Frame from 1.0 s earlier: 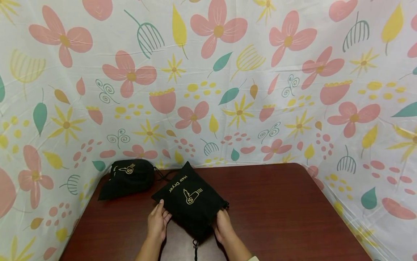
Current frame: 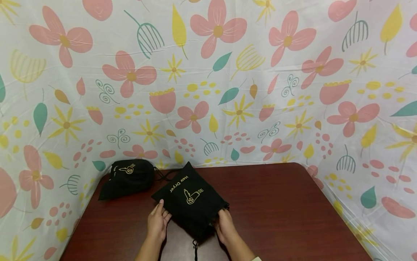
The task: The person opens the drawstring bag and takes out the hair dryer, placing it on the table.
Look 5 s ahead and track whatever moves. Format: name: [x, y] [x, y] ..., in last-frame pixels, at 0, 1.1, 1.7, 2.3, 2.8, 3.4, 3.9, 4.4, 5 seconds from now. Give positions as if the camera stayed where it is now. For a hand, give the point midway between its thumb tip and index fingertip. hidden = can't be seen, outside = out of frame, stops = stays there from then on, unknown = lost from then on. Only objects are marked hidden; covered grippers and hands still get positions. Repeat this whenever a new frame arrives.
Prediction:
right hand: [219, 202] [218, 203] [219, 206] [220, 206] [221, 208] [224, 206] [226, 205] [227, 207] [229, 206]

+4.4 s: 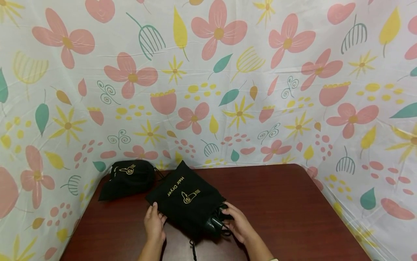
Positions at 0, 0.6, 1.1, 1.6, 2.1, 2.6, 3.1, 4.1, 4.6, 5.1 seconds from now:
black drawstring hair dryer bag: [186, 201] [184, 201] [187, 205] [187, 210] [186, 212] [185, 213] [184, 213] [183, 213] [179, 213] [175, 215]
left hand: [164, 201] [163, 203] [165, 206] [159, 202] [180, 206] [180, 209] [180, 210] [178, 210] [176, 211] [173, 216]

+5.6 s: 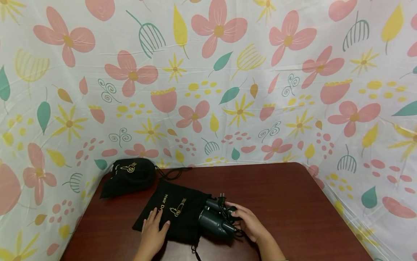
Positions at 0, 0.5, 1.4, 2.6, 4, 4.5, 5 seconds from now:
black drawstring hair dryer bag: [173, 213] [170, 215] [166, 217] [161, 222] [154, 224] [149, 225] [145, 226]
dark teal folded hair dryer with cord: [217, 220] [218, 218] [221, 214] [229, 202] [241, 192] [244, 190] [247, 188]
left hand: [172, 215] [169, 218] [164, 220] [160, 225] [154, 227] [149, 227] [146, 228]
right hand: [235, 208] [237, 207] [242, 203] [252, 197] [263, 190] [268, 189] [270, 188]

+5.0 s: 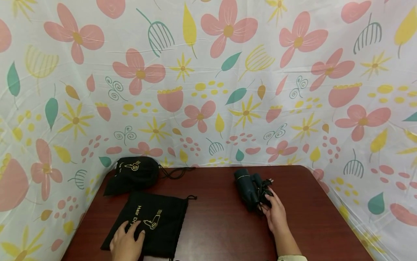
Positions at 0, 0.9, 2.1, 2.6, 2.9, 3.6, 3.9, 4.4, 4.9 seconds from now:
black drawstring hair dryer bag: [149, 225] [142, 226] [130, 227] [124, 229] [121, 229] [116, 230] [114, 231] [112, 231] [110, 232]
dark teal folded hair dryer with cord: [251, 190] [256, 186] [259, 182] [261, 180] [263, 180] [267, 177] [269, 177] [272, 176] [273, 176]
left hand: [149, 227] [143, 228] [129, 230] [122, 232] [122, 233] [117, 235] [115, 235] [113, 236] [111, 236]
right hand: [275, 190] [279, 188] [282, 184] [283, 182] [283, 182] [287, 182] [290, 182] [293, 182] [295, 182]

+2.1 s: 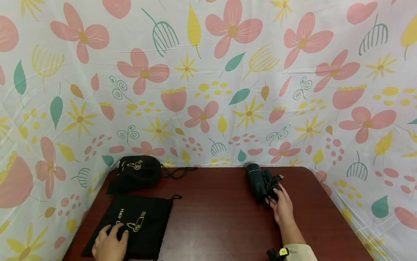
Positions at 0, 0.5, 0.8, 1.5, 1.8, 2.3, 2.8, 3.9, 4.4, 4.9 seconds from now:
black drawstring hair dryer bag: [132, 226] [126, 228] [123, 228] [118, 229] [116, 229] [114, 230] stops
dark teal folded hair dryer with cord: [261, 183] [263, 181] [265, 181] [269, 178] [271, 178] [274, 177] stops
left hand: [131, 229] [124, 231] [124, 232] [119, 234] [118, 234] [115, 235] [113, 235] [112, 236] [112, 222] [126, 207]
right hand: [284, 185] [285, 183] [286, 183] [290, 184] [292, 184] [295, 184] [297, 183] stops

